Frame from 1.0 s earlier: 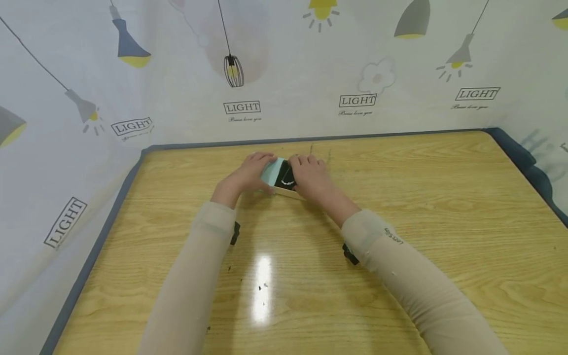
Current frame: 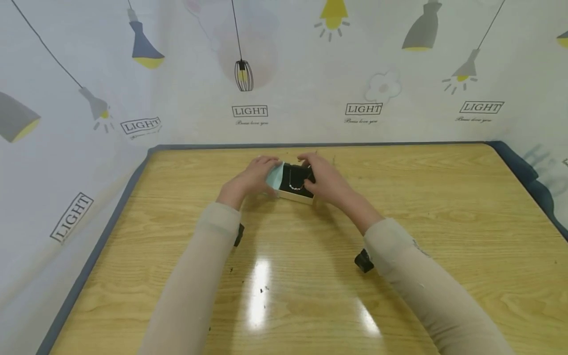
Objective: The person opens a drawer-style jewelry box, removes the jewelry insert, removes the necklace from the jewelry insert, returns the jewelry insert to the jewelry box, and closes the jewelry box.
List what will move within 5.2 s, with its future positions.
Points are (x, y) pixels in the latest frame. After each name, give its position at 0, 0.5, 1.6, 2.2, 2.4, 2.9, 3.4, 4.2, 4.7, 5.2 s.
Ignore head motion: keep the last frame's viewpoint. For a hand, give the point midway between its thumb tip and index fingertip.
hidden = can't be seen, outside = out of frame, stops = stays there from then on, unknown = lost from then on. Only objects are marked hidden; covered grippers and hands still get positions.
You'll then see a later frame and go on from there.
black foam jewelry insert: (296, 180) (297, 181) (298, 173) (302, 168) (304, 167) (309, 171) (313, 177) (313, 184) stops
silver necklace: (296, 187) (296, 188) (297, 180) (300, 173) (303, 173) (307, 179) (311, 186) (311, 192) stops
left hand: (281, 178) (281, 178) (287, 165) (291, 159) (293, 158) (293, 158) (289, 163) (293, 166) stops
right hand: (301, 169) (303, 171) (307, 169) (313, 159) (318, 156) (326, 167) (332, 174) (331, 180) stops

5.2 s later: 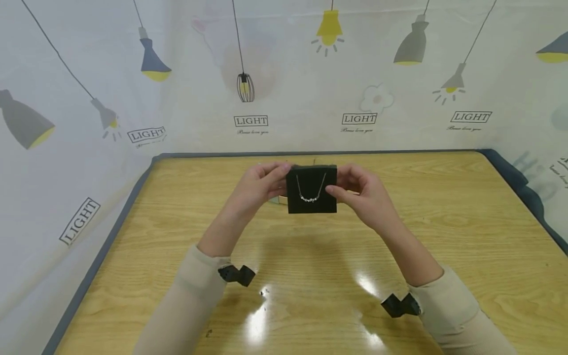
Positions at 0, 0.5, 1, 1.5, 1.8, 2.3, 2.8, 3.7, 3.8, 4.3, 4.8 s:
black foam jewelry insert: (311, 189) (312, 191) (312, 193) (312, 195) (313, 195) (313, 197) (314, 198) (313, 200) stops
silver necklace: (310, 197) (309, 199) (310, 201) (311, 202) (311, 203) (311, 204) (311, 202) (304, 205) (304, 205) (302, 208) (303, 210)
left hand: (293, 169) (293, 170) (294, 171) (293, 170) (291, 170) (288, 170) (287, 171) (287, 168) (289, 169) (298, 177) (304, 183)
right hand: (328, 187) (327, 186) (328, 188) (329, 190) (329, 190) (329, 192) (330, 193) (328, 195) stops

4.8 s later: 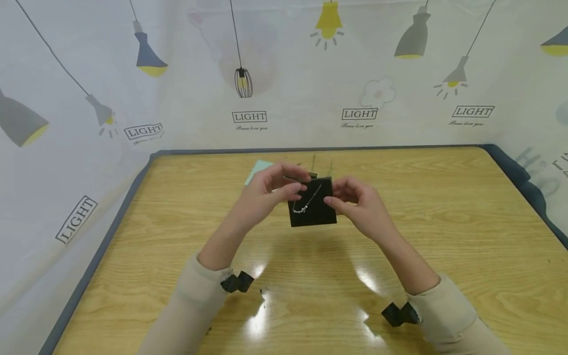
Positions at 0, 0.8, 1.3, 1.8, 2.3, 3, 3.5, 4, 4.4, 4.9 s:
black foam jewelry insert: (312, 202) (310, 204) (311, 206) (311, 208) (311, 209) (311, 212) (312, 213) stops
left hand: (303, 180) (303, 186) (304, 189) (307, 191) stops
right hand: (326, 196) (323, 197) (321, 198) (318, 199) (316, 200) (317, 202) (318, 203) stops

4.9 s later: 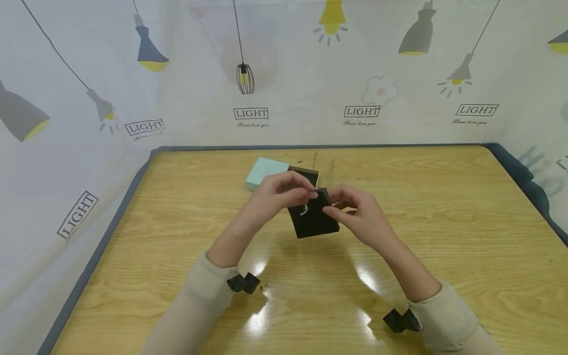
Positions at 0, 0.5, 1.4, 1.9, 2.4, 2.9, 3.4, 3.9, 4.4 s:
black foam jewelry insert: (314, 215) (311, 217) (311, 228) (313, 231) stops
silver necklace: (304, 208) (302, 202) (291, 184) (275, 180) (263, 176) (254, 174) (247, 172) (234, 170) (226, 169)
left hand: (310, 189) (304, 180) (285, 161) (272, 155) (260, 149) (250, 147) (241, 144) (231, 142) (220, 142)
right hand: (323, 204) (322, 206) (322, 215) (323, 218) stops

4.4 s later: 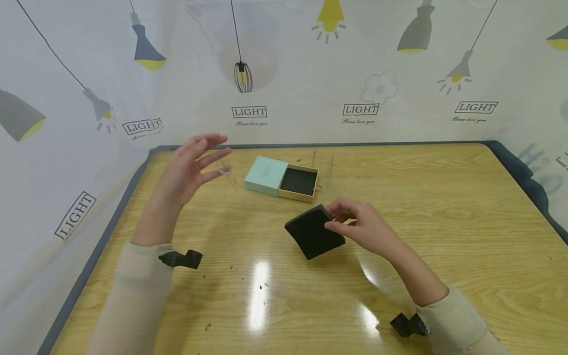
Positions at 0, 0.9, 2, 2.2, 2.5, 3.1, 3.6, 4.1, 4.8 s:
silver necklace: (224, 169) (207, 168) (198, 177) (198, 179) (200, 182) (201, 187) (203, 198) stops
left hand: (218, 141) (203, 143) (196, 152) (196, 154) (198, 156) (201, 162) (211, 174) (213, 181) (208, 186)

